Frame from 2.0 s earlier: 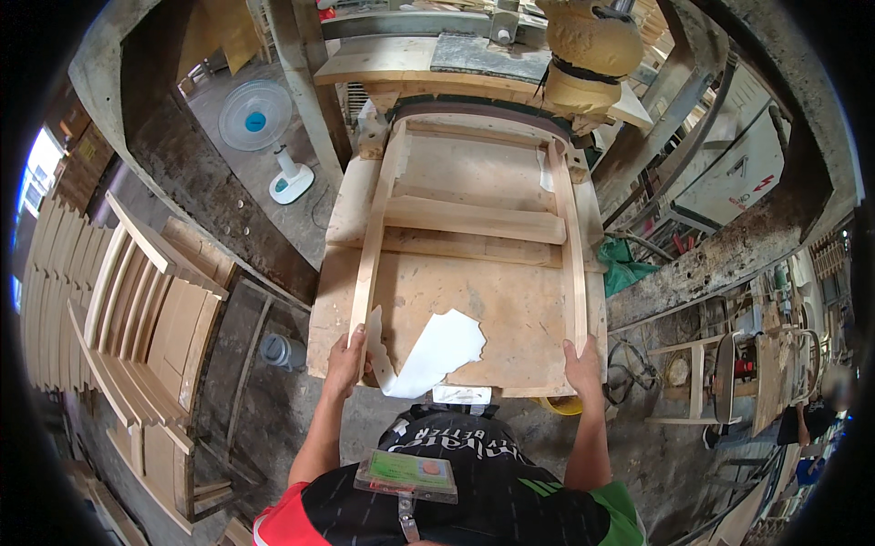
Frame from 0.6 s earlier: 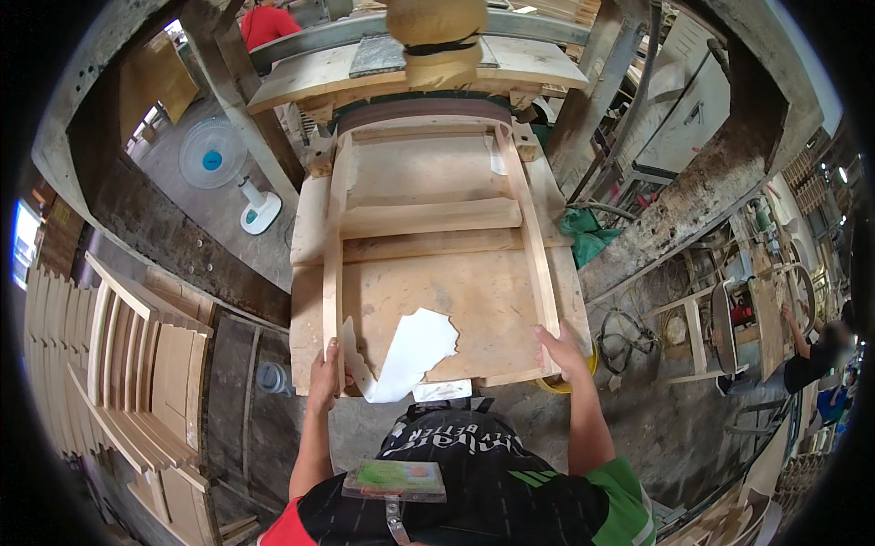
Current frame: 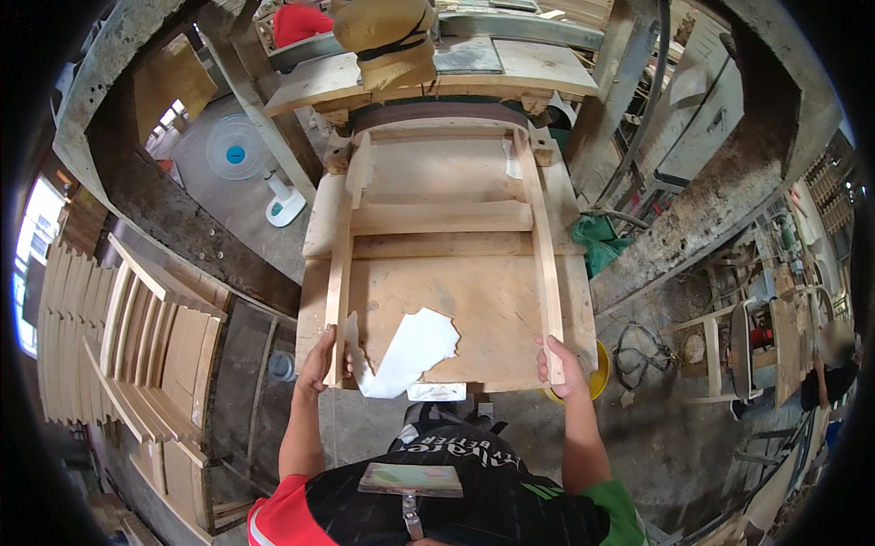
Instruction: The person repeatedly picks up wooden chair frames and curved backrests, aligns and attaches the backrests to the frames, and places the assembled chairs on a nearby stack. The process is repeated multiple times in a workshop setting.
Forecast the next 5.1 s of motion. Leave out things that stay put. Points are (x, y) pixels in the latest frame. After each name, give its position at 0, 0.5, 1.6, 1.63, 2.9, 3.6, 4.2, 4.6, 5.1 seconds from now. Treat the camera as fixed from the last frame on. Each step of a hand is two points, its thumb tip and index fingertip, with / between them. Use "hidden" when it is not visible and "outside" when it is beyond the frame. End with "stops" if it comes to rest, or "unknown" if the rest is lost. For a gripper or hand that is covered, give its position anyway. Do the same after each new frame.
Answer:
wooden chair frame with curved backrest: (442, 217) (439, 212) (438, 215) (438, 216) (441, 275) (463, 277) (529, 449) (672, 496) (726, 485)
left hand: (330, 324)/(351, 343) (336, 320)/(354, 337) (324, 318)/(345, 340) (323, 319)/(343, 341) (335, 418)/(335, 427) (353, 297)/(344, 303) (367, 451)/(350, 441) (595, 475)/(603, 429) (624, 446)/(622, 433)
right hand: (551, 336)/(537, 339) (555, 333)/(543, 343) (554, 334)/(541, 346) (554, 336)/(541, 348) (525, 453)/(535, 443) (526, 397)/(535, 399) (549, 497)/(552, 494) (582, 543)/(581, 539) outside

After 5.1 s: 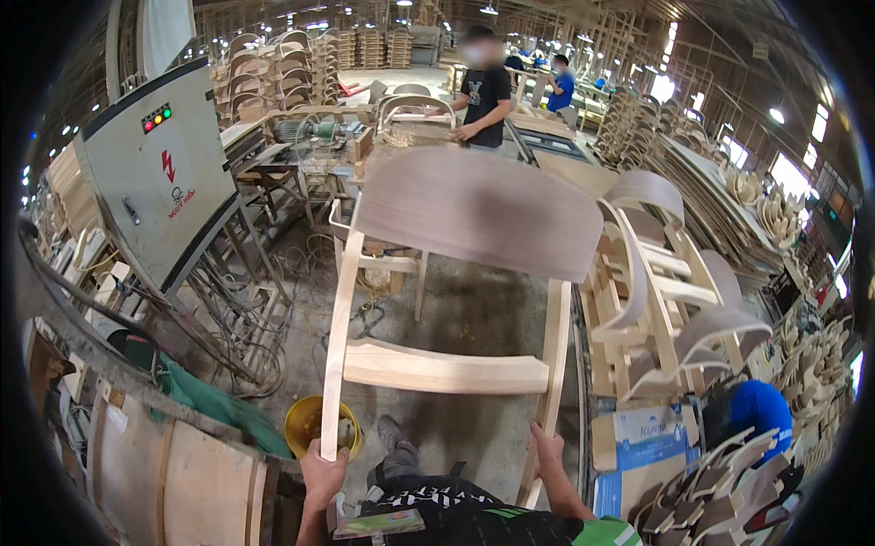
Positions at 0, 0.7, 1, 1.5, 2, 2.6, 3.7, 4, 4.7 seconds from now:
wooden chair frame with curved backrest: (455, 314) (409, 220) (405, 173) (402, 147) (400, 130) (386, 146) hidden hidden hidden
left hand: (345, 453)/(333, 450) (327, 317)/(318, 319) (339, 245)/(332, 251) (355, 186)/(348, 197) (341, 178)/(329, 182) (362, 401)/(367, 421) (465, 506)/(472, 492) (513, 543)/(516, 530) outside
right hand: (531, 423)/(531, 425) (481, 315)/(485, 325) (466, 247)/(473, 258) (460, 198)/(464, 206) (448, 179)/(453, 185) (390, 308)/(393, 308) (395, 395)/(386, 390) (358, 502)/(355, 499) outside

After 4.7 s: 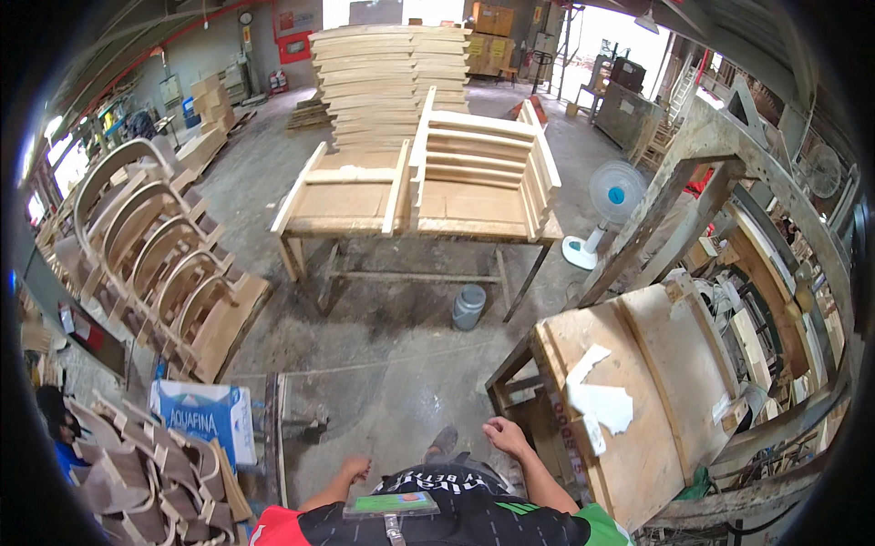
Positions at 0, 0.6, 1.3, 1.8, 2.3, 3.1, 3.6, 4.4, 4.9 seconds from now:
H-shaped wooden chair frame: (481, 123) (481, 123) (483, 122) (466, 176) (451, 217) (555, 437) (594, 430) (622, 452) (606, 422)
left hand: (374, 453)/(378, 465) (389, 184)/(383, 188) (421, 163)/(417, 158) (386, 211)/(385, 210) (358, 261)/(358, 260) (468, 378)/(460, 375) (524, 381)/(515, 374) (596, 481)/(613, 473) outside
right hand: (482, 427)/(487, 424) (518, 297)/(517, 298) (554, 187)/(562, 187) (523, 236)/(529, 239) (520, 291)/(536, 287) outside (538, 534)/(540, 540) outside outside

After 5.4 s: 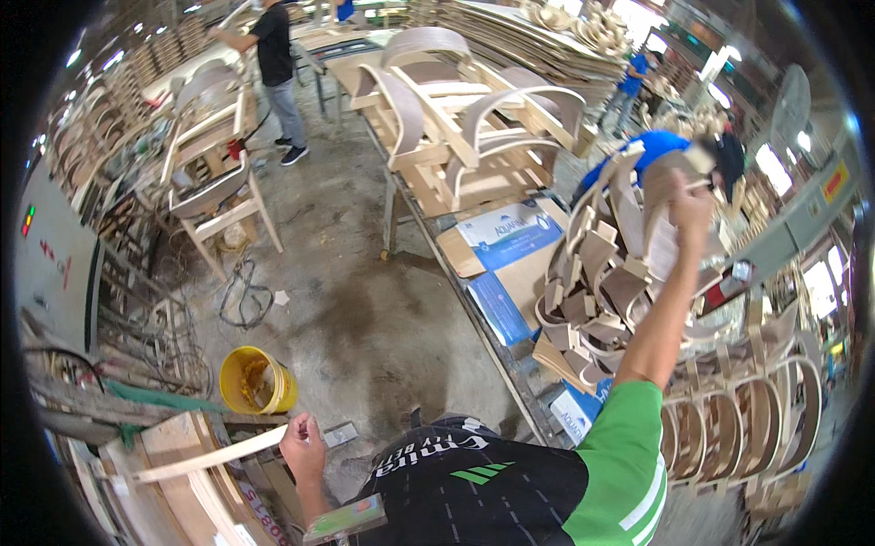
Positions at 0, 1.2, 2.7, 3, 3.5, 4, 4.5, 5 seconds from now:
curved brown backrest: (667, 212) (116, 485) hidden outside outside outside hidden hidden
right hand: (673, 168)/(678, 176) (269, 363)/(240, 330) (112, 483)/(103, 474) (116, 477)/(105, 464) (117, 482)/(107, 474) (122, 476)/(108, 470) unknown

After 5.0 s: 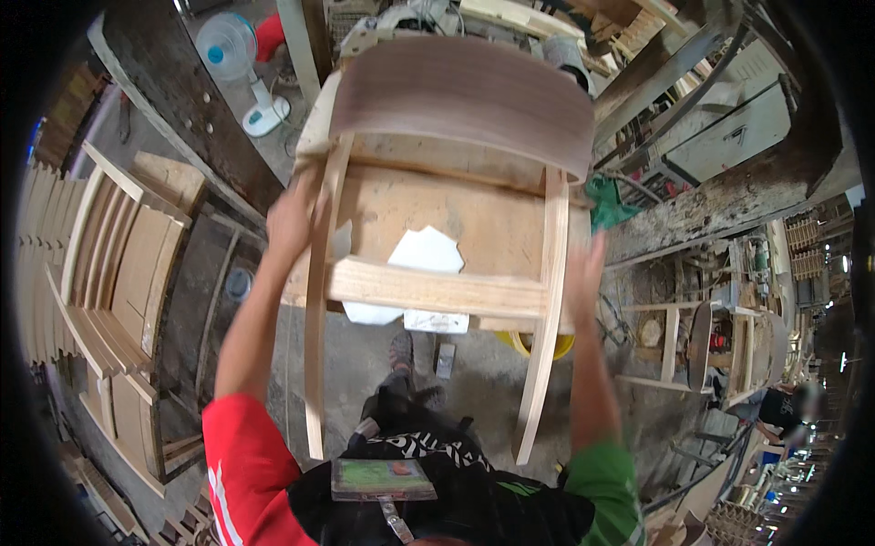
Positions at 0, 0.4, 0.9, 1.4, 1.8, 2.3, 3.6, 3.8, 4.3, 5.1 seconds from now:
H-shaped wooden chair frame: (437, 289) (439, 274) (467, 186) (464, 135) stops
curved brown backrest: (465, 96) (473, 78) (495, 22) (487, 4) (486, 7) (483, 11) (486, 26) (483, 26) (478, 26) (485, 29)
left hand: (326, 194)/(312, 170) (314, 396)/(328, 410) (328, 306)/(334, 317) (324, 244)/(333, 260) stops
right hand: (577, 244)/(597, 229) (530, 410)/(523, 416) (561, 318)/(551, 333) (556, 277)/(549, 286) (556, 277)/(549, 285) (553, 277)/(546, 289) (562, 275)/(554, 285) (560, 275)/(554, 284) (563, 275)/(556, 286) (559, 279)/(540, 288)

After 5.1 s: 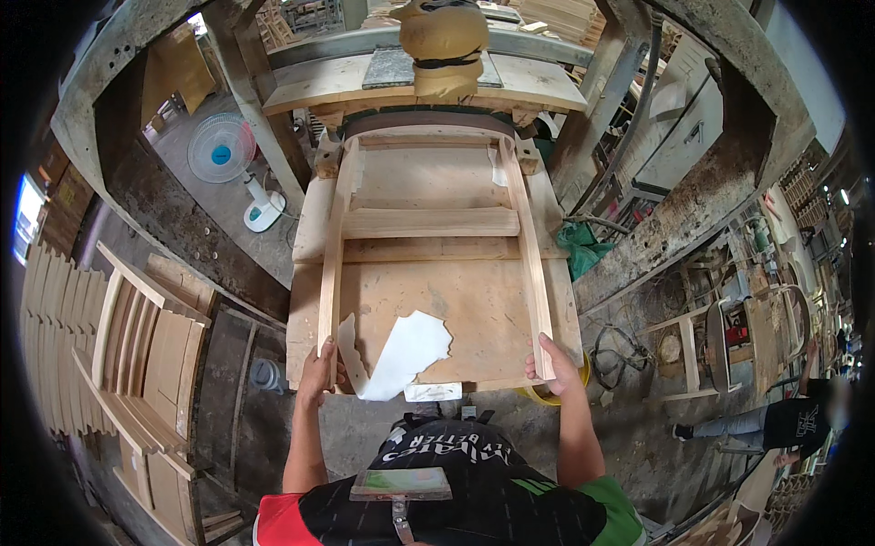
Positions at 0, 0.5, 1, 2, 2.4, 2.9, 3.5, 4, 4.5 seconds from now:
H-shaped wooden chair frame: (431, 222) (430, 224) (428, 224) (430, 222) (429, 220) (424, 224) (424, 246) (425, 264) (441, 344)
curved brown backrest: (429, 120) (424, 121) (422, 117) (427, 119) (426, 116) (420, 118) (420, 124) (416, 135) (429, 182)
left hand: (329, 337)/(337, 351) (333, 338)/(339, 348) (336, 338)/(342, 348) (328, 331)/(345, 355) (329, 332)/(346, 357) (327, 333)/(347, 356) (310, 361)/(328, 383) (313, 392)/(332, 413) (363, 496)/(358, 490)
right hand: (543, 333)/(530, 343) (546, 334)/(532, 340) (545, 332)/(531, 339) (545, 333)/(533, 344) (546, 331)/(535, 346) (548, 330)/(535, 345) (555, 362)/(540, 374) (568, 389)/(552, 399) (542, 480)/(550, 473)

